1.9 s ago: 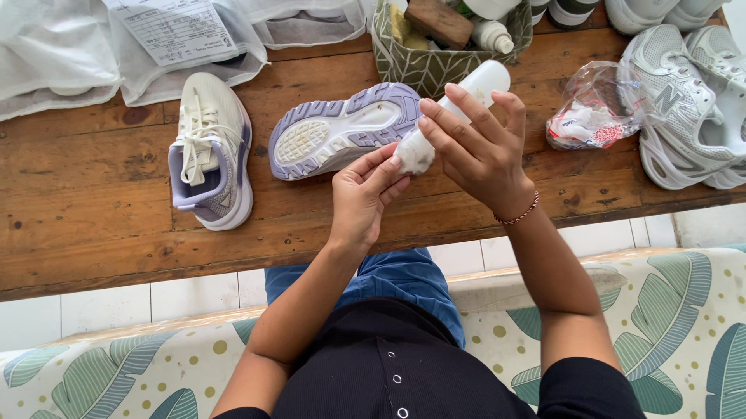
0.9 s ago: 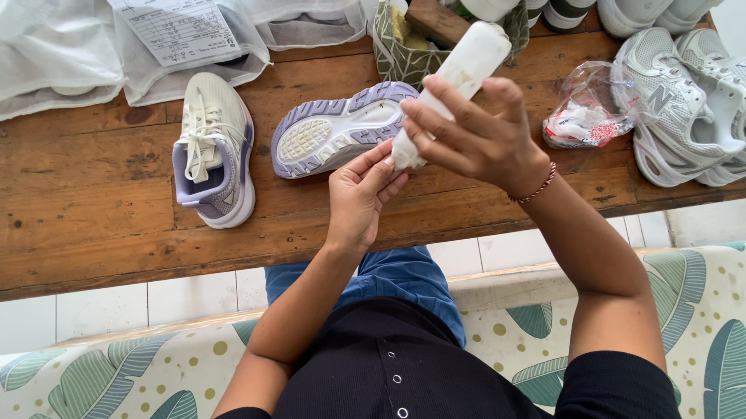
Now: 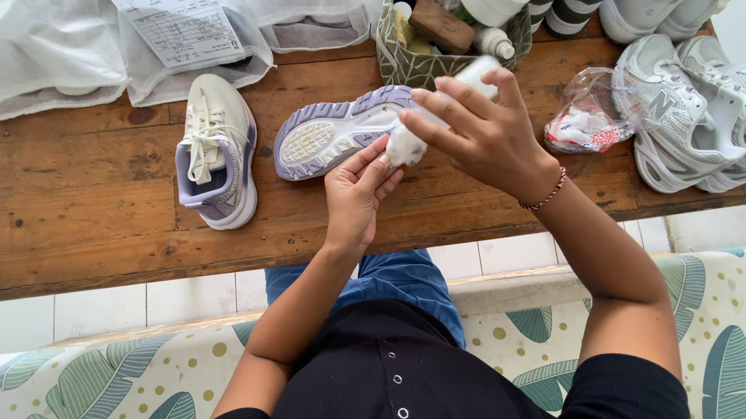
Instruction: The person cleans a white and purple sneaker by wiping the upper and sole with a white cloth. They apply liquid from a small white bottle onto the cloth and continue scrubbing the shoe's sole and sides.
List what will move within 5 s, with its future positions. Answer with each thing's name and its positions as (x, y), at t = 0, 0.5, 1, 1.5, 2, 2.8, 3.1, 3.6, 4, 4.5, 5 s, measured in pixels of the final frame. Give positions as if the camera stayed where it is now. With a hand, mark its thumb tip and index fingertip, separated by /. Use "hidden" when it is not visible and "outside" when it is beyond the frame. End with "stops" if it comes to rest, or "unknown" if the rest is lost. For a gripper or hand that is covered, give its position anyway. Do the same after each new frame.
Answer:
small white plastic bottle: (451, 102) (457, 111) (455, 99) (481, 86) (489, 105) stops
small white cloth wad: (404, 150) (399, 150) (395, 150) (400, 146) (402, 149) (418, 154) (443, 130) (424, 123) (423, 126) (425, 129) (389, 155)
white and purple sneaker: (349, 133) (349, 133) (349, 133) (349, 133) (349, 133) (349, 133) (355, 129) (371, 148) (376, 149) (380, 149) (383, 145)
left hand: (387, 158)/(388, 138) (389, 155)/(389, 135) (386, 152)/(389, 132) (379, 155)/(382, 136) (383, 158)/(377, 140) (352, 178)/(313, 112) (334, 183)/(289, 101) (364, 198)/(314, 132) (372, 196)/(322, 137) (378, 197)/(328, 140) (380, 193)/(329, 138)
right hand: (429, 116)/(406, 121) (450, 121)/(405, 138) (420, 115)/(396, 140) (456, 102)/(496, 45) (474, 110)/(515, 65) (426, 152)/(426, 144) (449, 133)/(450, 127) (418, 125)/(421, 120) (421, 137)/(422, 138) (424, 135)/(427, 138) (395, 156)/(399, 157)

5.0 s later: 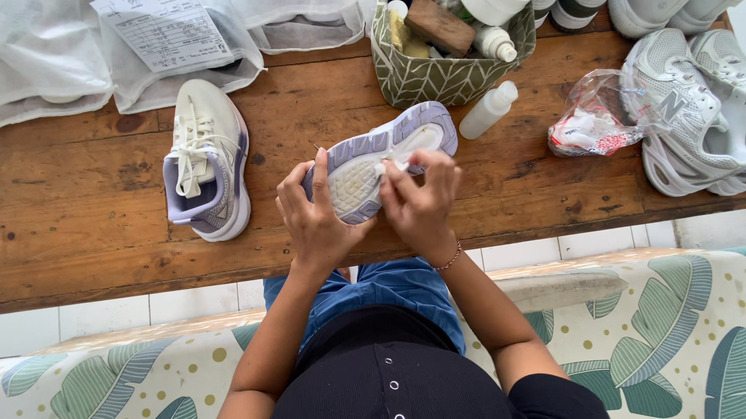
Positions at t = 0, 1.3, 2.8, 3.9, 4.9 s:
small white cloth wad: (386, 168) (386, 176) (437, 134) (472, 39) (348, 137)
white and purple sneaker: (379, 159) (378, 161) (384, 166) (384, 131) (347, 148)
left hand: (377, 206)/(322, 153) (370, 209)/(323, 152) (379, 209)/(330, 165) (384, 199)/(315, 180) (291, 57)/(373, 46)
right hand: (392, 169)/(396, 169) (388, 178)/(391, 174) (434, 141)/(436, 143) (481, 44)/(471, 34) (350, 154)/(344, 145)

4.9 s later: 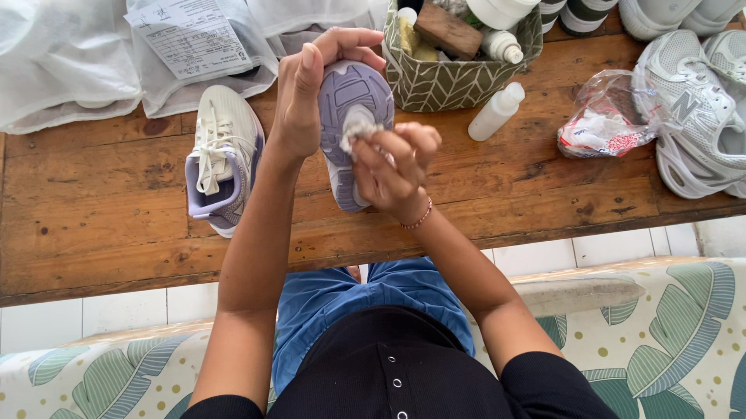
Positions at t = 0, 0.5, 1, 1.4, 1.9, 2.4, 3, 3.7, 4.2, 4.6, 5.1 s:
small white cloth wad: (356, 133) (362, 139) (370, 146) (365, 157) (370, 122) (382, 131) (379, 147) (368, 126) (372, 128) (372, 149) (367, 166)
left hand: (302, 51)/(379, 45) (317, 64)/(388, 68) (321, 65)/(388, 70) (315, 65)/(380, 68) (319, 83)/(371, 76) (324, 87)/(375, 76) (312, 82)/(366, 72) (314, 72)/(369, 68) (302, 77)/(361, 70) (298, 73)/(355, 67) (302, 80)/(359, 73)
right hand: (358, 149)/(352, 141) (360, 147)/(355, 145) (370, 159)/(360, 155) (363, 170)/(360, 158) (366, 142)/(359, 126) (381, 148)/(381, 135) (373, 160)/(373, 144) (368, 145)/(362, 126) (365, 148)/(362, 130) (365, 162)/(365, 147) (360, 182)/(354, 168)

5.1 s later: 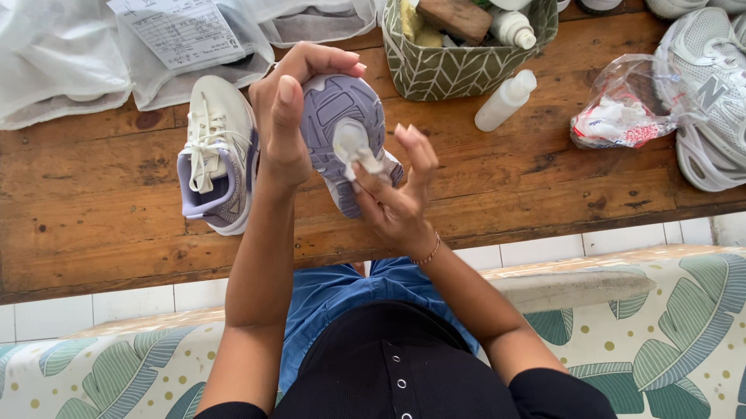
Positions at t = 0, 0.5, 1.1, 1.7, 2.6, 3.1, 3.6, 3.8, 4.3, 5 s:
small white cloth wad: (365, 164) (369, 181) (384, 152) (366, 138) (357, 167) (373, 137) (384, 152) (383, 146) stops
white and purple sneaker: (347, 142) (336, 146) (336, 149) (331, 137) (320, 139) (320, 145) (333, 149) stops
left hand: (284, 82)/(353, 67) (263, 81)/(333, 69) (264, 90)/(324, 71) (263, 87)/(315, 68) (247, 92)/(296, 70) (250, 101)/(303, 77) (272, 105)/(325, 82) (274, 104)/(325, 81) (273, 107)/(322, 72) (273, 109)/(323, 81)
right hand: (358, 181)/(351, 166) (361, 199)/(354, 188) (383, 174)/(380, 158) (362, 166)/(361, 144) (357, 187)/(354, 168) (365, 154)/(360, 144) (371, 162)/(368, 158) (372, 161)/(367, 157) (372, 150)/(372, 149) (368, 163)/(370, 156)

